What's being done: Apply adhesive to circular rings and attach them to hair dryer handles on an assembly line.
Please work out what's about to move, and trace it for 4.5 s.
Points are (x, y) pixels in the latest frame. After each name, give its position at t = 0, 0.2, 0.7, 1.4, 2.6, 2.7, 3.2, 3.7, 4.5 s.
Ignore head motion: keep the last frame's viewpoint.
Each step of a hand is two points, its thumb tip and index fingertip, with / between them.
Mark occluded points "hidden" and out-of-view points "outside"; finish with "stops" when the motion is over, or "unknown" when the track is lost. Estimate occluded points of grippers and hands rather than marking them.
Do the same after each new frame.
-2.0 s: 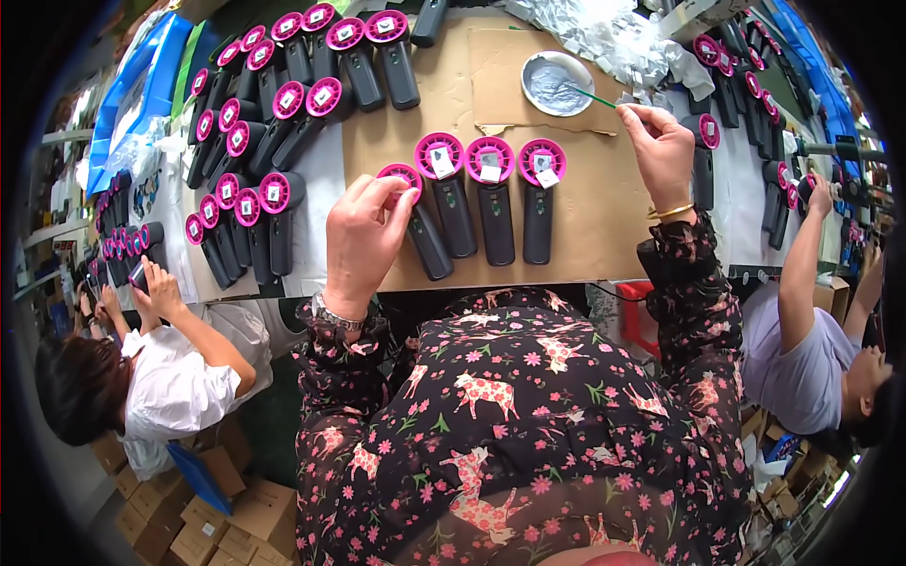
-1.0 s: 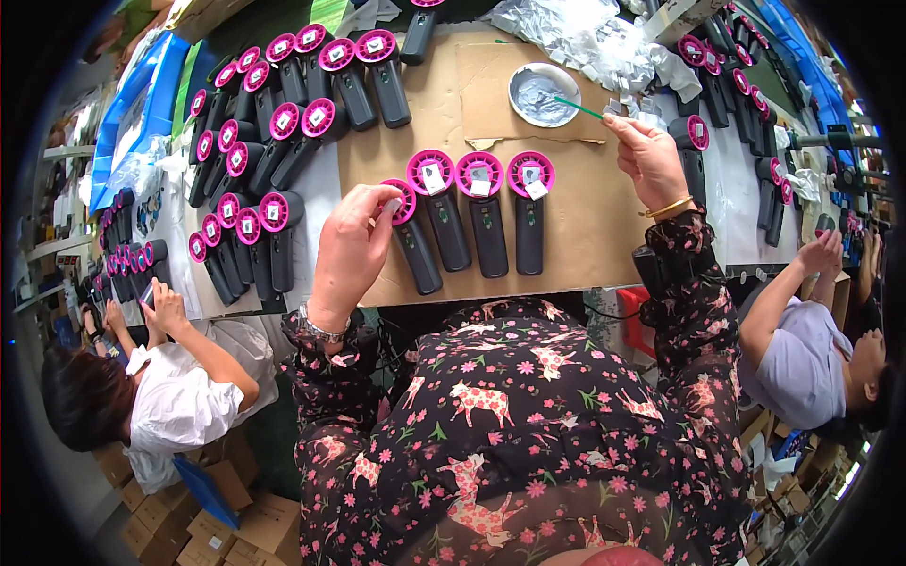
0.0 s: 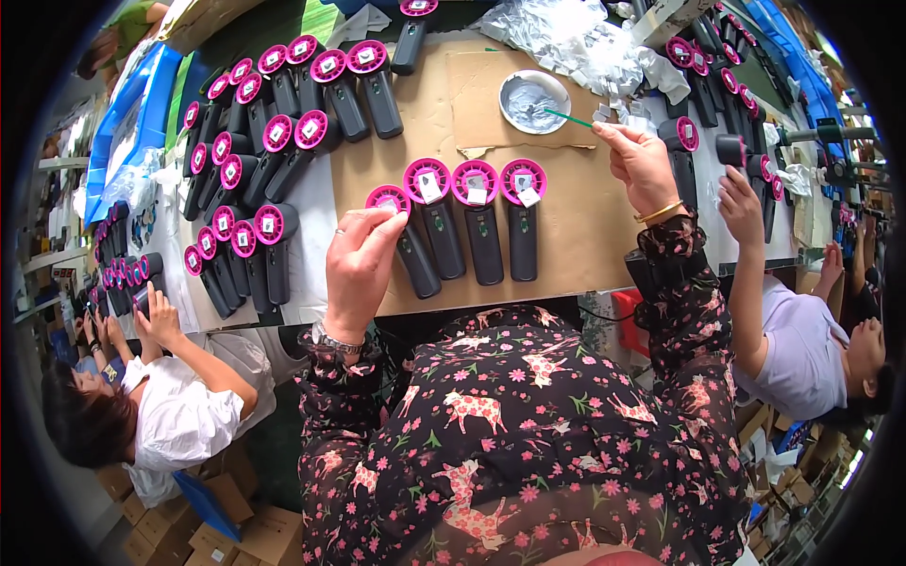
green applicator stick: (569, 117) (585, 102) (577, 104) (413, 207) (421, 232) (422, 232) (442, 207) (572, 131) (580, 146)
left hand: (396, 234)/(403, 215) (391, 240)/(405, 218) (393, 238)/(400, 220) (397, 241)/(407, 220) (408, 240)/(408, 227) (408, 238)/(409, 227) (408, 238)/(406, 231) (400, 236)/(389, 231) (384, 236)/(378, 231)
right hand: (598, 126)/(591, 127) (614, 121)/(602, 122) (614, 120)/(600, 120) (480, 198)/(475, 185) (499, 240)/(466, 226) (502, 244)/(470, 230) (516, 215)/(500, 201) (597, 157)/(589, 144) (578, 47)/(587, 40)

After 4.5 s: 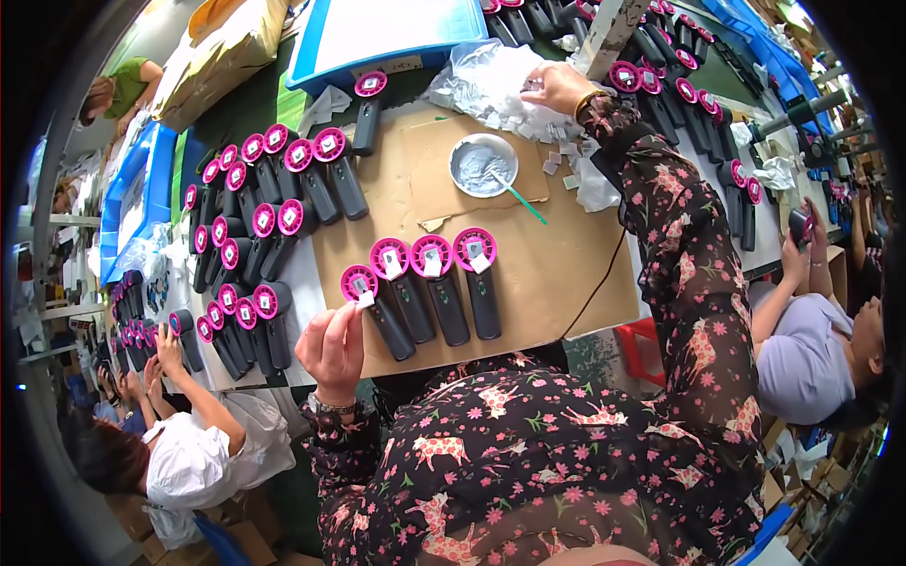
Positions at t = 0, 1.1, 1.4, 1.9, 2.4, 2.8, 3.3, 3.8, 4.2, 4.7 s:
crumpled white tissue: (597, 184) (597, 184) (597, 184) (597, 184) (591, 174) (599, 144) (602, 126) (602, 126) hidden hidden
small gray square plate: hidden hidden hidden hidden hidden hidden (544, 201) (511, 260) (473, 263) (476, 270)
left hand: (357, 304)/(349, 302) (347, 305)/(342, 303) (349, 302)/(345, 297) (383, 290)/(377, 283) (417, 292)/(414, 283) (422, 283)/(418, 265) (468, 278)/(457, 217) (482, 289)/(476, 220) stops
right hand: (524, 90)/(533, 82) (523, 97)/(532, 82) (536, 74)/(540, 65) (568, 142)/(562, 131) (583, 179)/(584, 162) (609, 134)/(609, 125) (546, 217)/(548, 209) (524, 251)/(531, 243) (486, 251)/(492, 244) (487, 253)/(494, 245)

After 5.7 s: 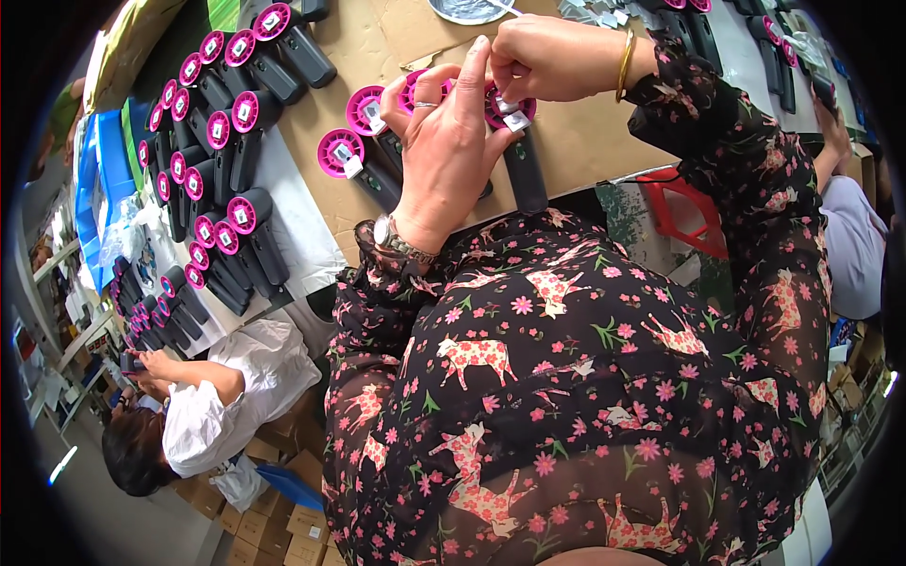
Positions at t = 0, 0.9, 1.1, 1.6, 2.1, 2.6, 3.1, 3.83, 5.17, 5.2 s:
small gray square plate: hidden hidden (592, 41) (558, 42) (453, 95) (458, 98) stops
small gray square plate: hidden hidden hidden hidden hidden hidden hidden (610, 21) (421, 104) (421, 104)
left hand: (513, 131)/(487, 40) (485, 128)/(435, 42) (460, 126)/(404, 53) (452, 132)/(400, 60) (468, 129)/(427, 52) (468, 127)/(428, 52) (467, 128)/(434, 55) (425, 127)/(386, 67) stops
right hand: (508, 98)/(523, 84) (592, 26)/(603, 21) (593, 41)/(603, 32) (570, 52)/(567, 32) (456, 76)/(453, 70) (459, 82)/(457, 77) (460, 87)/(462, 78) (615, 18)/(622, 12) (420, 89)/(418, 85) (421, 89)/(419, 86)

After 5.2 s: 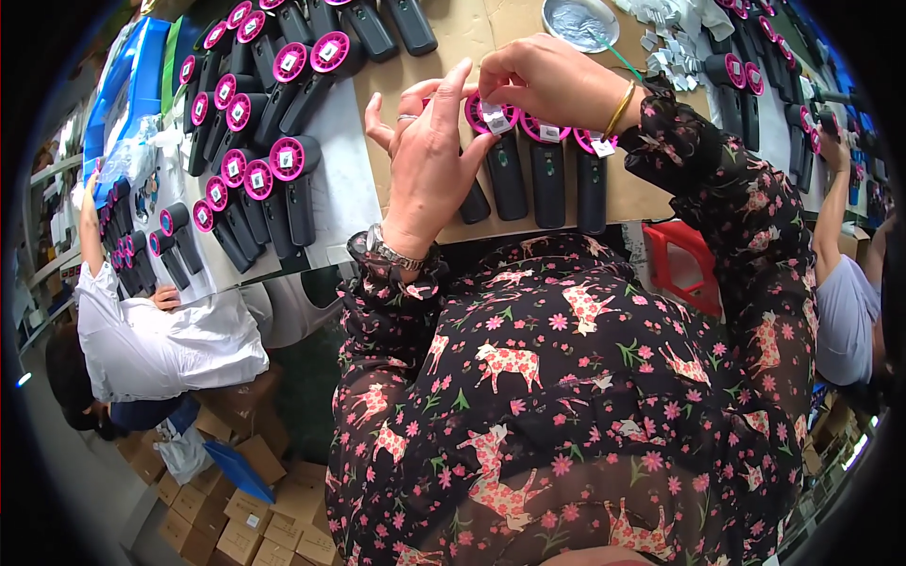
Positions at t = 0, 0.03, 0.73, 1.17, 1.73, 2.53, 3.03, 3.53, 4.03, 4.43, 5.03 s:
small gray square plate: hidden hidden hidden hidden (661, 92) (444, 124) (456, 121) (450, 116) (433, 128) (418, 139) (418, 139)
left hand: (489, 135)/(469, 61) (489, 135)/(470, 61) (492, 133)/(475, 60) (465, 148)/(426, 74) (434, 157)/(387, 91) (452, 151)/(416, 82) (460, 149)/(427, 79) (452, 145)/(418, 71) (535, 152)/(545, 72) (564, 158)/(587, 89) (565, 155)/(587, 84)
right hand: (494, 95)/(491, 91) (494, 95)/(492, 91) (490, 103)/(498, 87) (622, 39)/(624, 44) (664, 102)/(664, 92) (452, 107)/(450, 97) (455, 113)/(460, 104) (450, 113)/(458, 86) (612, 151)/(628, 132) (580, 152)/(585, 140) (577, 145)/(580, 136)

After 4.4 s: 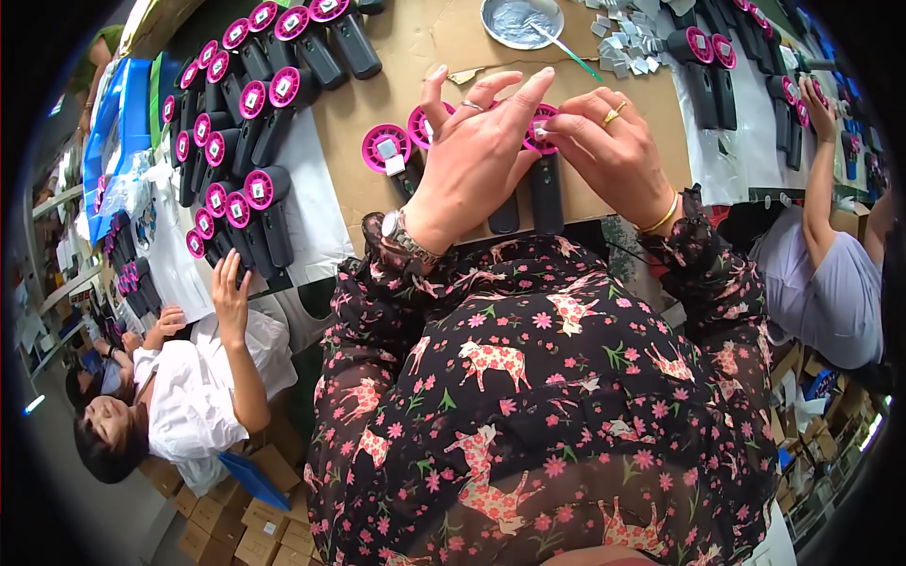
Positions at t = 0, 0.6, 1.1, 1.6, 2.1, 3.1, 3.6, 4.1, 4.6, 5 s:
black dryer with pink ring: (401, 174) (401, 174) (401, 174) (401, 174) (401, 174) (401, 174) (401, 174) (401, 174) (443, 165) (454, 161)
black dryer with pink ring: (545, 170) (544, 174) (544, 173) (582, 154) stops
black dryer with pink ring: (436, 141) (436, 141) (436, 141) (436, 141) (436, 141) (456, 169) (463, 169) (495, 177) stops
left hand: (540, 147)/(553, 74) (541, 143)/(552, 68) (541, 150)/(551, 72) (498, 146)/(503, 71) (502, 138)/(503, 67) (460, 140)/(443, 66) (459, 133)/(441, 63) (463, 151)/(427, 69) (435, 150)/(399, 80) (443, 143)/(408, 75)
right hand: (556, 138)/(558, 126) (553, 132)/(554, 123) (557, 139)/(546, 123) (519, 129)/(513, 112) (520, 118)/(509, 107) (474, 118)/(465, 105) (466, 107)/(459, 96) (472, 135)/(463, 114) (445, 134)/(423, 123) (453, 118)/(428, 111)

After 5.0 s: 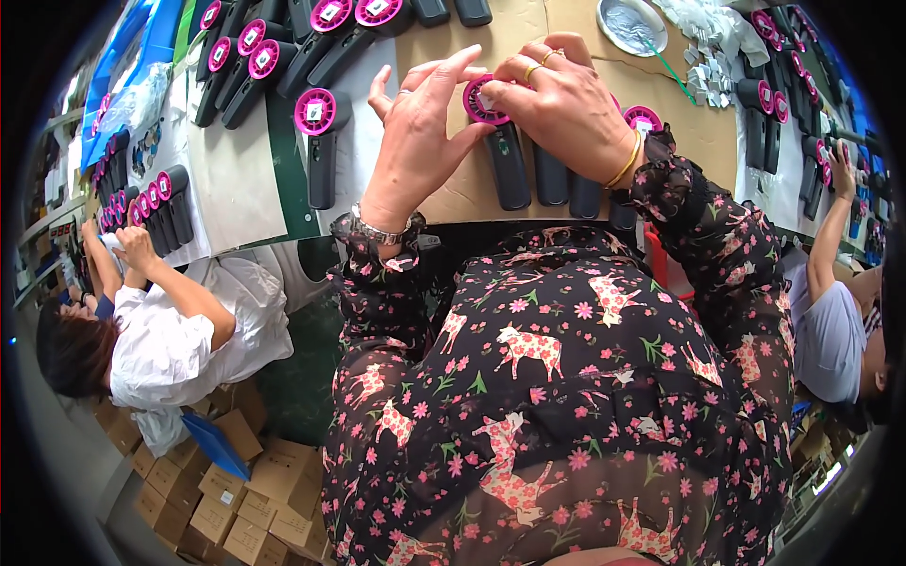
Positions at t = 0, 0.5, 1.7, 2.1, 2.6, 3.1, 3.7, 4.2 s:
black dryer with pink ring: (503, 143) (512, 144) (517, 147) (519, 146) (524, 143) (525, 144) (513, 152) (529, 129)
left hand: (490, 125)/(480, 50) (492, 124)/(484, 51) (500, 119)/(493, 56) (506, 116)/(493, 55) (504, 120)/(493, 58) (503, 120)/(493, 62) (516, 120)/(504, 60) (528, 131)/(513, 55)
right hand: (510, 103)/(488, 89) (506, 104)/(491, 89) (516, 106)/(498, 83) (522, 110)/(500, 86) (521, 107)/(501, 83) (519, 107)/(507, 84) (529, 108)/(516, 87) (625, 96)/(625, 78)

